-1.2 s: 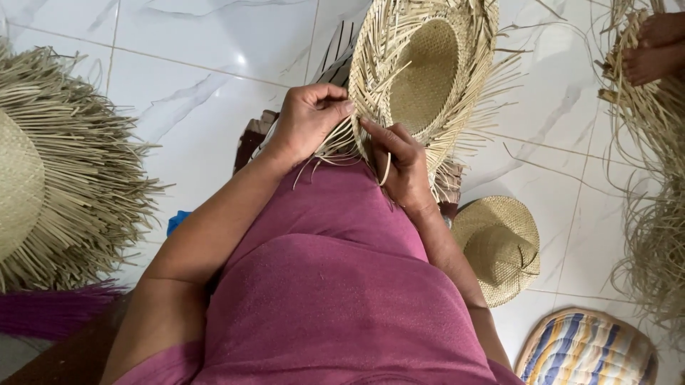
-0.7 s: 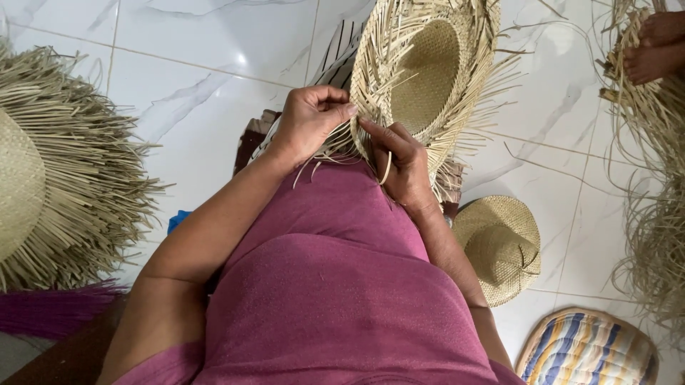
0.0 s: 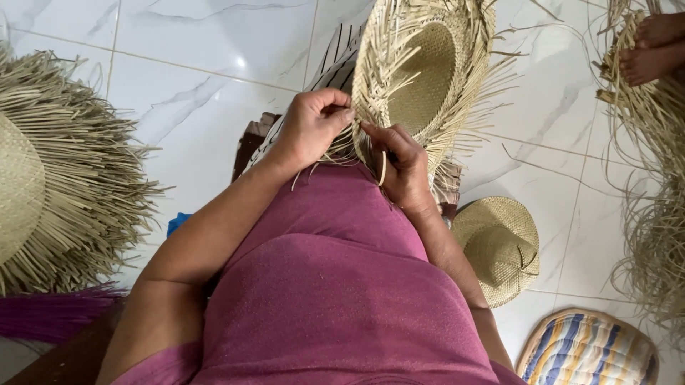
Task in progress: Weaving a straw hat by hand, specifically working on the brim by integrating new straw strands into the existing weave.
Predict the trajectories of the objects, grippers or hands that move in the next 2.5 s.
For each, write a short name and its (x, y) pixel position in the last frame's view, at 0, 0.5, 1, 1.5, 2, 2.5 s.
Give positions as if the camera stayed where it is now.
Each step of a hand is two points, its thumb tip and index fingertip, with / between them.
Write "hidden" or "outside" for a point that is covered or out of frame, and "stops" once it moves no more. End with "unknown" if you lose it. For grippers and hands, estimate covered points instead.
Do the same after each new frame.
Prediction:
left hand: (353, 115)/(356, 106) (345, 115)/(356, 104) (346, 117)/(358, 105) (347, 118)/(359, 105) (348, 138)/(367, 101) (353, 116)/(360, 109)

